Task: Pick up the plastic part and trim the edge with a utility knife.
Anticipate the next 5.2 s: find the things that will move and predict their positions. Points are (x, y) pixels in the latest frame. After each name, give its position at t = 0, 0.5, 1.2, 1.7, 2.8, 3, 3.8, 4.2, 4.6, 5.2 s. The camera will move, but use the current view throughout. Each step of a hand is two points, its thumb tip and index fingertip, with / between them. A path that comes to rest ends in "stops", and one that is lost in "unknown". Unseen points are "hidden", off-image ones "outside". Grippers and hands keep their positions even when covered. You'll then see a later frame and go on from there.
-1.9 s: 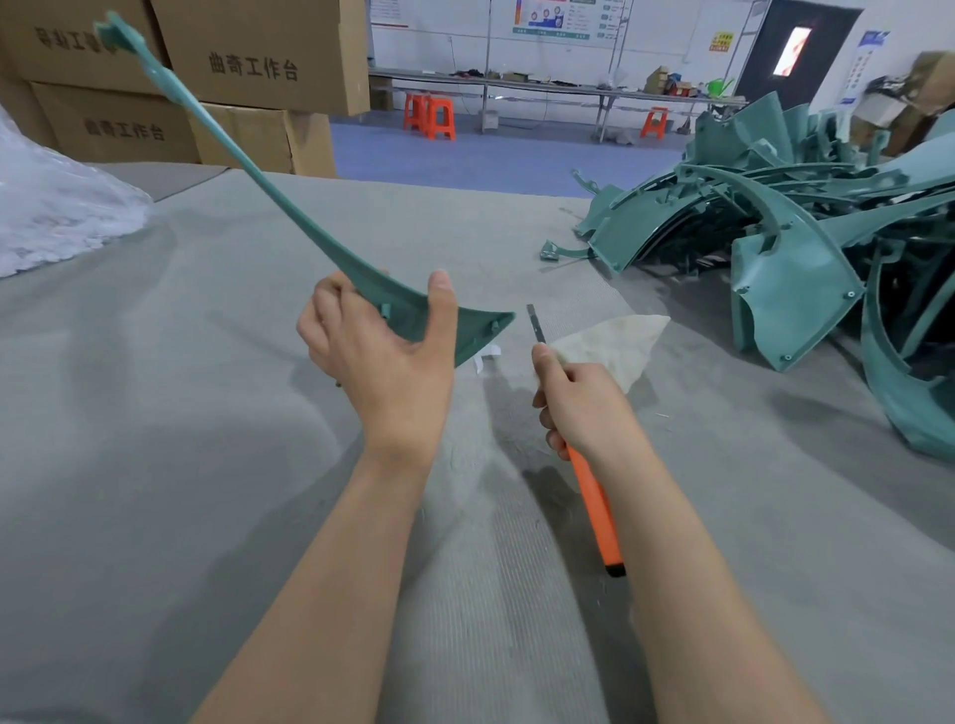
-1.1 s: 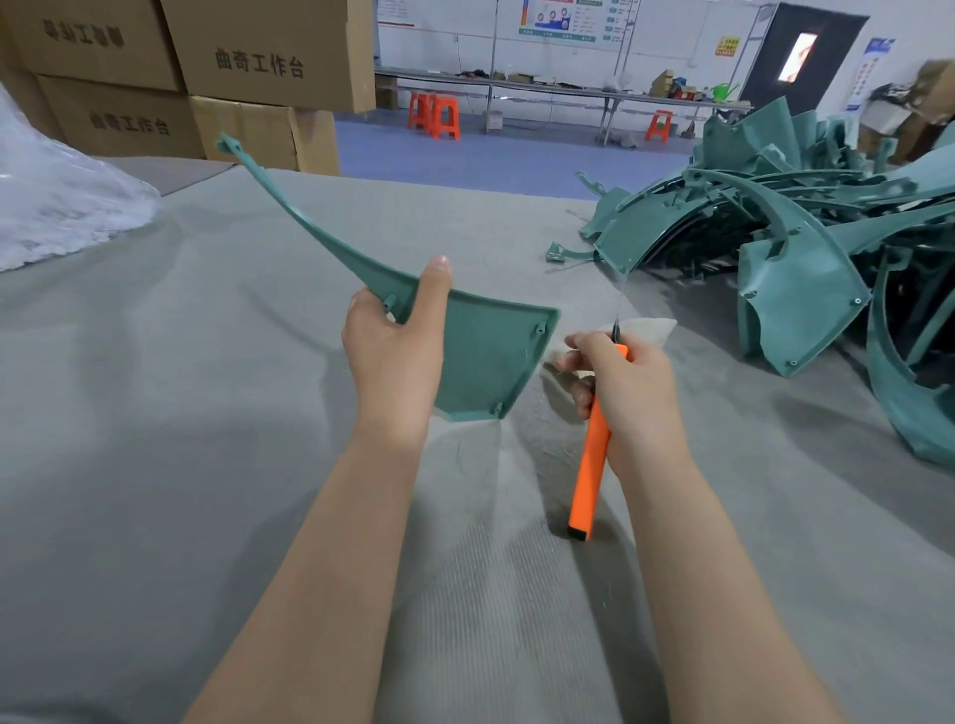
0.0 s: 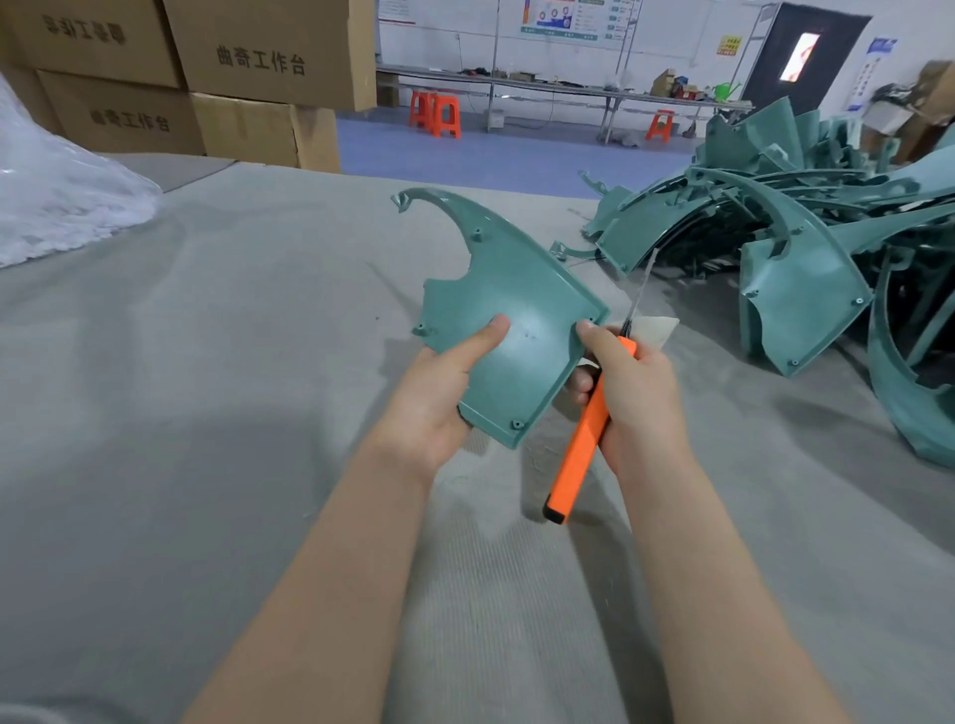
green curved plastic part: (510, 306) (498, 328) (466, 309) (455, 310) (464, 303) (467, 301) (449, 310) (429, 304) (428, 294) (431, 281)
orange utility knife: (595, 415) (613, 410) (591, 397) (601, 397) (608, 410) (602, 407) (561, 419) (519, 426) (537, 402) (500, 420)
left hand: (505, 319)/(512, 312) (483, 322)/(490, 313) (455, 305)/(460, 300) (446, 303)/(444, 295) (452, 301)/(456, 291) (456, 301)/(459, 292) (442, 304)/(443, 299) (419, 298)/(427, 301) (420, 285)/(429, 282) (419, 282)/(430, 283)
right hand: (574, 322)/(581, 335) (597, 321)/(600, 337) (551, 347)/(573, 327) (561, 332)/(572, 332) (597, 311)/(576, 364) (590, 314)/(572, 370) (532, 343)/(534, 397) (492, 374)/(505, 423) (528, 333)/(515, 388) (487, 362)/(489, 415)

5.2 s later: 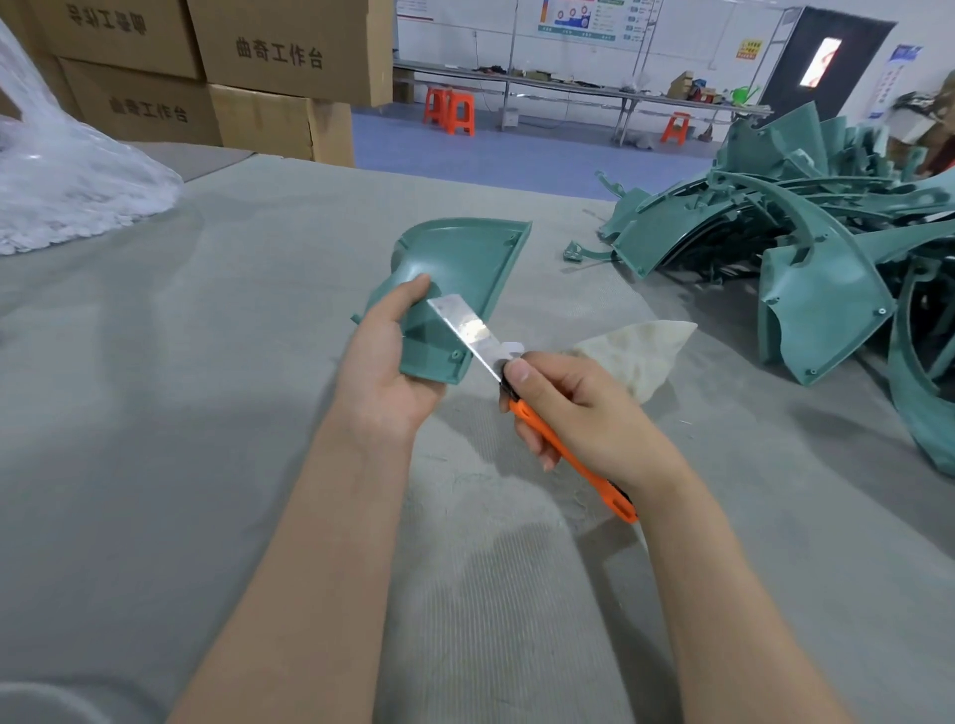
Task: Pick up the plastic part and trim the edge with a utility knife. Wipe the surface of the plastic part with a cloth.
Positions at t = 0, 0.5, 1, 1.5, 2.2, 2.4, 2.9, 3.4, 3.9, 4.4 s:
green curved plastic part: (452, 278) (461, 279) (469, 282) (470, 276) (446, 277) (433, 278) (399, 273) (426, 276) (443, 258) (560, 284)
orange utility knife: (536, 419) (599, 402) (595, 406) (595, 408) (557, 421) (541, 429) (582, 474) (612, 480) stops
off-white cloth: (639, 355) (639, 355) (639, 355) (639, 355) (639, 355) (639, 355) (639, 355) (617, 357) (496, 320) (675, 335)
left hand: (440, 279)/(451, 280) (449, 276)/(445, 263) (457, 275)/(455, 263) (457, 270)/(456, 257) (433, 272)/(427, 263) (420, 273)/(414, 266) (386, 266)/(377, 259) (422, 285)/(425, 274) (451, 278)/(467, 269) (562, 304)/(568, 330)
right hand: (507, 361)/(506, 414) (579, 321)/(558, 372) (572, 324)/(557, 379) (576, 326)/(557, 380) (527, 358)/(527, 407) (508, 373)/(522, 424) (525, 429)/(561, 471) (616, 368)/(617, 355) (496, 328)/(524, 281) (677, 325)/(653, 327)

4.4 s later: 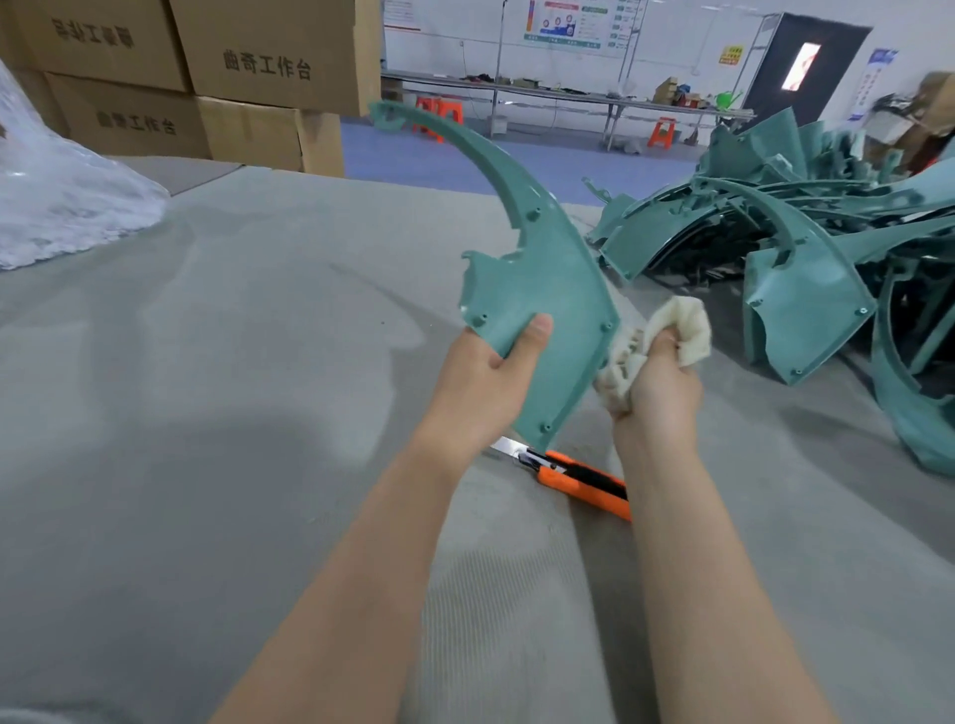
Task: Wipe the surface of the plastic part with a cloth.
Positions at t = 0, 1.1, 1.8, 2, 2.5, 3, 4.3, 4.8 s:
green curved plastic part: (546, 293) (543, 326) (521, 319) (530, 326) (533, 381) (489, 308) (383, 266) (391, 262)
off-white cloth: (661, 340) (643, 337) (615, 341) (637, 340) (616, 344) (640, 311) (440, 354) (546, 349)
left hand: (549, 312)/(555, 338) (524, 325)/(540, 311) (511, 330)/(522, 317) (517, 333)/(530, 316) (521, 371)/(538, 357) (481, 311)/(490, 298) (387, 275)/(467, 297) (390, 277)/(428, 260)
right hand: (663, 330)/(640, 332) (616, 357)/(599, 360) (592, 336)/(577, 357) (608, 337)/(593, 371) (586, 337)/(577, 366) (626, 298)/(609, 302) (445, 380)/(428, 328) (561, 354)/(542, 368)

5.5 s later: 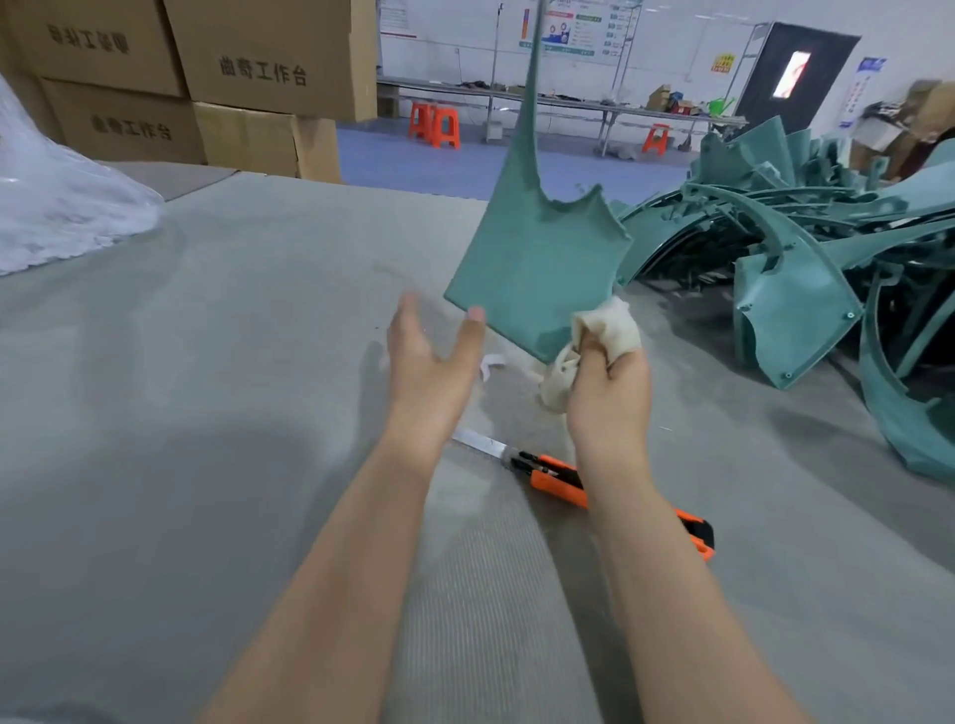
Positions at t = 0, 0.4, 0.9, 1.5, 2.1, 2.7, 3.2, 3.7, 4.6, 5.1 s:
green curved plastic part: (540, 261) (510, 298) (504, 308) (455, 279) (499, 285) (520, 312) (503, 302) (506, 369) (540, 309) (473, 373)
off-white cloth: (594, 340) (596, 373) (577, 343) (476, 343) (491, 338) (590, 343) (590, 345) (529, 326) (483, 296) (490, 298)
left hand: (475, 304)/(413, 282) (481, 312)/(488, 303) (474, 315)/(487, 310) (436, 300)/(499, 296) (481, 310)/(519, 313) (478, 288)/(514, 297) (505, 325)/(521, 322) (511, 315)/(536, 325) (470, 279)/(522, 308) (493, 287)/(525, 325)
right hand: (592, 333)/(574, 322) (618, 322)/(583, 352) (581, 340)/(567, 339) (485, 355)/(490, 279) (496, 354)/(492, 298) (592, 344)/(594, 316) (599, 343)/(606, 328) (531, 349)/(545, 328) (492, 347)/(480, 283) (501, 350)/(491, 295)

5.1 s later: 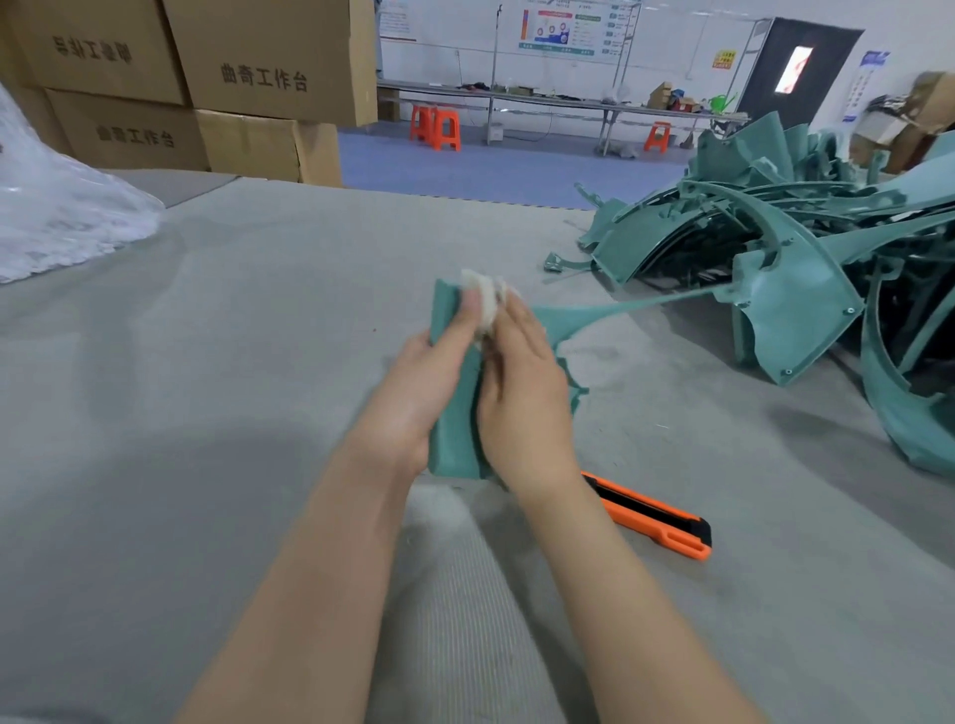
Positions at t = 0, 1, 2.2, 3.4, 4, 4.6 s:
green curved plastic part: (467, 373) (470, 308) (489, 337) (509, 335) (505, 346) (469, 328)
off-white cloth: (483, 299) (422, 326) (516, 301) (619, 321) (557, 316) (671, 369)
left hand: (485, 288)/(519, 325) (402, 265)/(449, 307) (510, 339)/(512, 359) (500, 311)/(523, 325) (499, 309)/(509, 332) (455, 287)/(469, 302)
right hand: (496, 350)/(485, 296) (436, 377)/(419, 319) (533, 345)/(519, 294) (632, 346)/(621, 313) (564, 346)/(562, 308) (705, 374)/(702, 358)

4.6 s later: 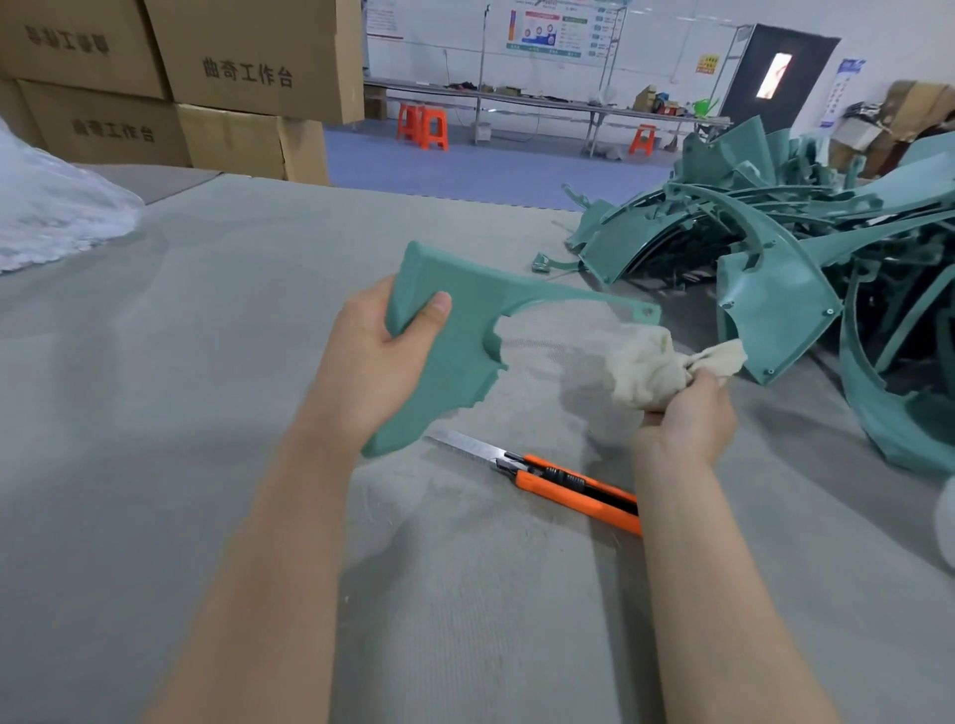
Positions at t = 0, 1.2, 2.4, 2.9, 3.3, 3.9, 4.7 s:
green curved plastic part: (458, 328) (452, 347) (442, 342) (434, 339) (458, 349) (484, 355) (481, 355)
off-white cloth: (658, 369) (637, 363) (615, 383) (615, 389) (657, 389) (640, 388) (640, 383)
left hand: (444, 287)/(458, 302) (435, 310)/(452, 319) (430, 302)/(447, 315) (424, 300)/(441, 312) (444, 308)/(458, 316) (473, 324)/(493, 332) (468, 324)/(490, 328)
right hand: (691, 374)/(688, 358) (697, 330)/(645, 331) (647, 350)/(636, 355) (651, 352)/(630, 354) (711, 373)/(686, 365) (664, 360)/(651, 361) (660, 360)/(656, 360)

